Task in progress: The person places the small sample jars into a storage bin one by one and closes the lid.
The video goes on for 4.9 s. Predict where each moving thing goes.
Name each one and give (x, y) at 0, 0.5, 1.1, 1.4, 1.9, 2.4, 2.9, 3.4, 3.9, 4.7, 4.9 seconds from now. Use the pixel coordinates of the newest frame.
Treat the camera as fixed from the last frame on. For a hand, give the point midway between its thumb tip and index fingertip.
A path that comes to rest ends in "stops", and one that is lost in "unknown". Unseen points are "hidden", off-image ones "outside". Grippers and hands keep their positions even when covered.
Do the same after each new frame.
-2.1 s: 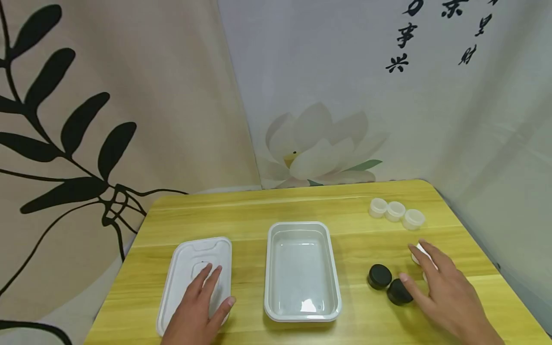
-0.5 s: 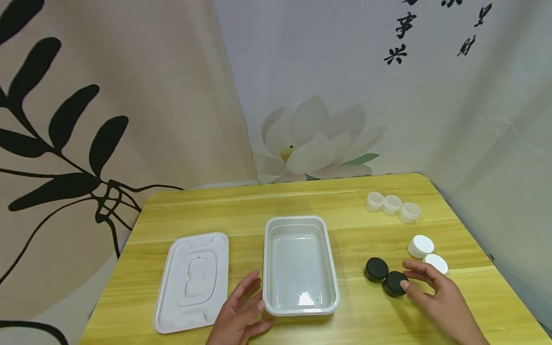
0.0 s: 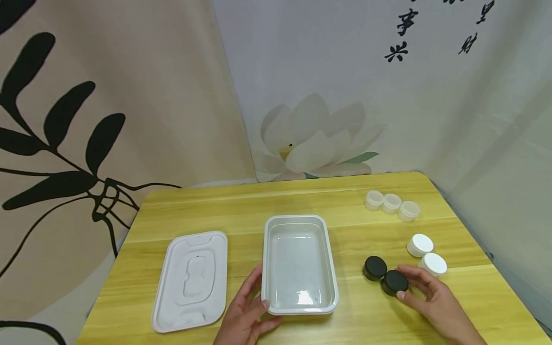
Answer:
small black jar: (394, 283) (394, 282) (402, 261) (378, 246) (321, 231) (291, 230) (282, 232) (281, 237) stops
right hand: (392, 277) (391, 276) (399, 258) (375, 242) (318, 228) (286, 227) (276, 229) (275, 235) (275, 238) (281, 233) (301, 228)

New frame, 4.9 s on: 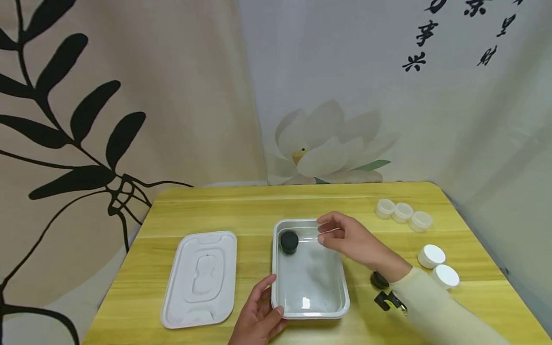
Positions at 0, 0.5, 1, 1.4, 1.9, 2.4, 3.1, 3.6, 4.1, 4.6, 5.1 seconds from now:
small black jar: (380, 280) (380, 280) (380, 280) (384, 275) (379, 276) (366, 248) (310, 245) (298, 252) (294, 256) (289, 260) (289, 260)
right hand: (312, 231) (377, 241) (389, 261) (381, 272) (374, 272) (361, 244) (305, 242) (292, 250) (289, 254) (287, 260) (287, 259)

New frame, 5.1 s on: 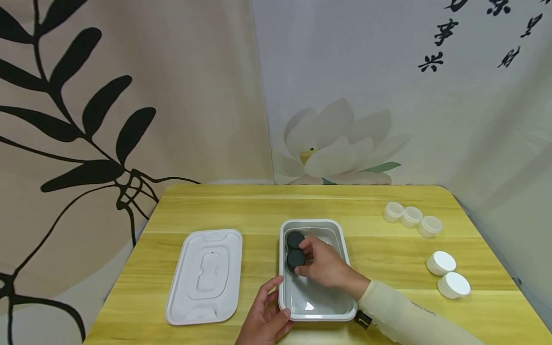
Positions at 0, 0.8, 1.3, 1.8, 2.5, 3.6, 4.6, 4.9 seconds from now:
small white jar: (454, 286) (454, 286) (454, 286) (454, 286) (454, 286) (454, 285) (384, 241) (359, 239)
right hand: (293, 260) (328, 236) (368, 238) (425, 255) (458, 271) (447, 275) (381, 235) (355, 233)

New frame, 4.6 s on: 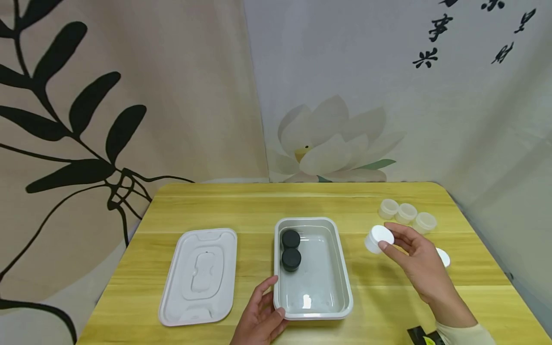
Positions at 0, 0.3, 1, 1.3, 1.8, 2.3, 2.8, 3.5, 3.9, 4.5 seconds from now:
small white jar: (379, 239) (354, 237) (307, 262) (296, 277) (293, 279) stops
right hand: (376, 233) (350, 231) (302, 259) (289, 273) (284, 278) (283, 280) (296, 260) (381, 241) (413, 242) (439, 246)

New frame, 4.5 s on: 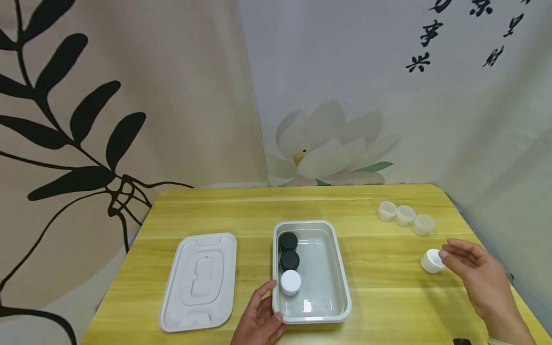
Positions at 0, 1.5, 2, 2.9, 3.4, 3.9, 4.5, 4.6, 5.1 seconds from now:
small white jar: (433, 261) (426, 259) (402, 243) (338, 262) (314, 281) (300, 294) (295, 302) (294, 302) (290, 302)
right hand: (437, 246) (425, 256) (402, 241) (336, 259) (310, 279) (296, 292) (291, 302) (290, 301) (286, 303)

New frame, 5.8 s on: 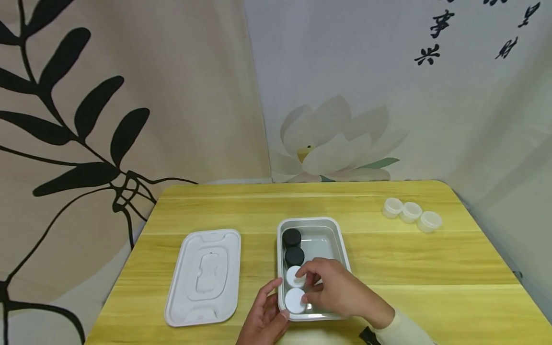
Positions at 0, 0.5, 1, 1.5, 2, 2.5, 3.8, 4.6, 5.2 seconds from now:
small translucent jar: (430, 221) (430, 221) (430, 221) (430, 221) (430, 221) (431, 222) (439, 217) (370, 212) (329, 221)
right hand: (295, 289) (327, 246) (371, 221) (419, 213) (436, 215) (430, 219) (434, 213) (364, 207) (323, 217)

